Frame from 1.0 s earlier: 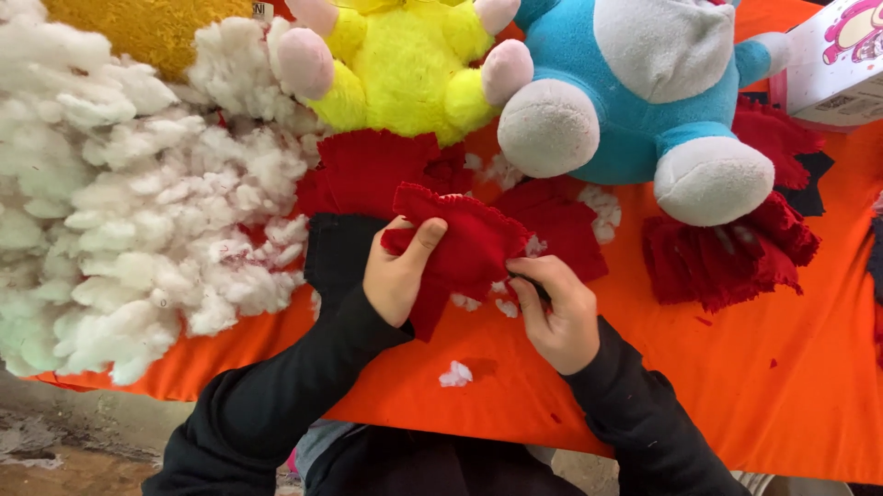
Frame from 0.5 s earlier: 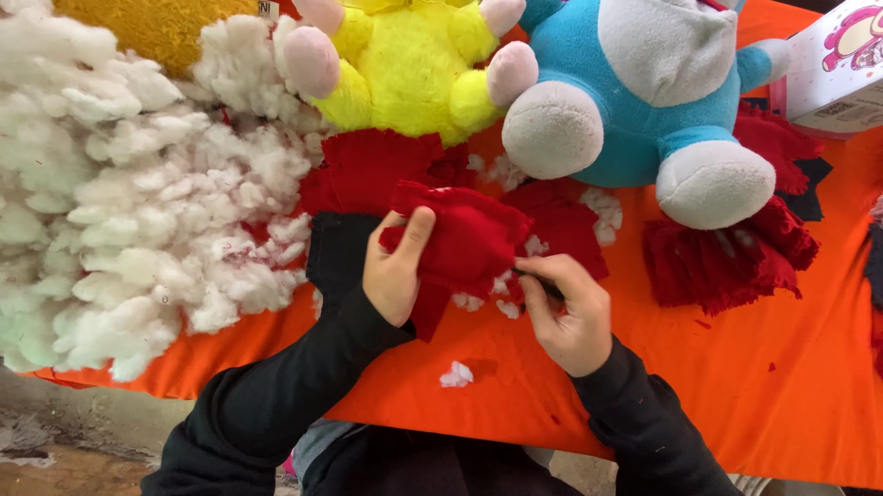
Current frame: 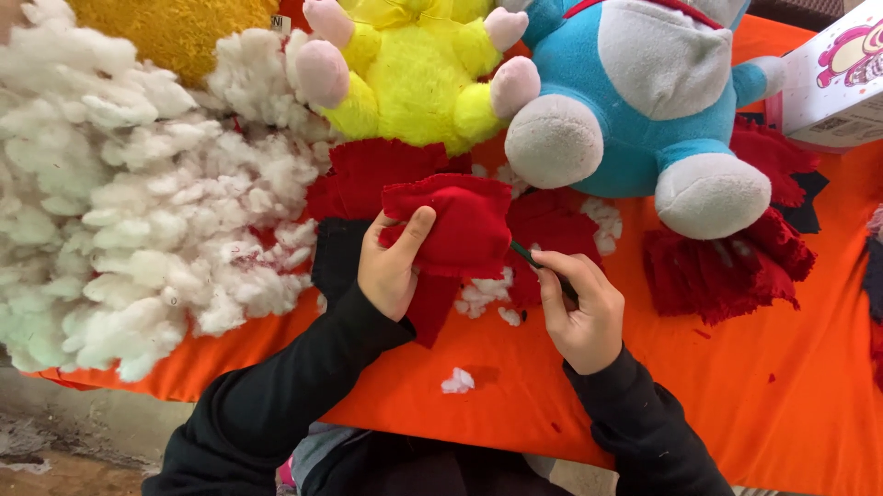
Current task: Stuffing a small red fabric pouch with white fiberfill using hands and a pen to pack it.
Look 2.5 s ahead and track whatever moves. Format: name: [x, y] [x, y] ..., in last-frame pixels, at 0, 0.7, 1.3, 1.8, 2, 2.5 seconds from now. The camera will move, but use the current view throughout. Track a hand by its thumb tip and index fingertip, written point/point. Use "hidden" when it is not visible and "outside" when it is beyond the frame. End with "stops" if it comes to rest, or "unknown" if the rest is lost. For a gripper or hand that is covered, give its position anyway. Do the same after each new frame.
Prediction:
small red fabric pouch: [453, 226] [499, 258] [522, 267] [511, 266] [510, 269] [528, 272]
left hand: [429, 209]/[430, 201] [470, 253]/[453, 225] [490, 296]/[488, 263] [494, 306]/[494, 255] [484, 301]/[489, 272] [497, 293]/[506, 268]
right hand: [546, 264]/[531, 254] [537, 301]/[545, 250] [515, 302]/[513, 279] [519, 299]/[520, 273] [515, 312]/[523, 276] [532, 310]/[530, 278]

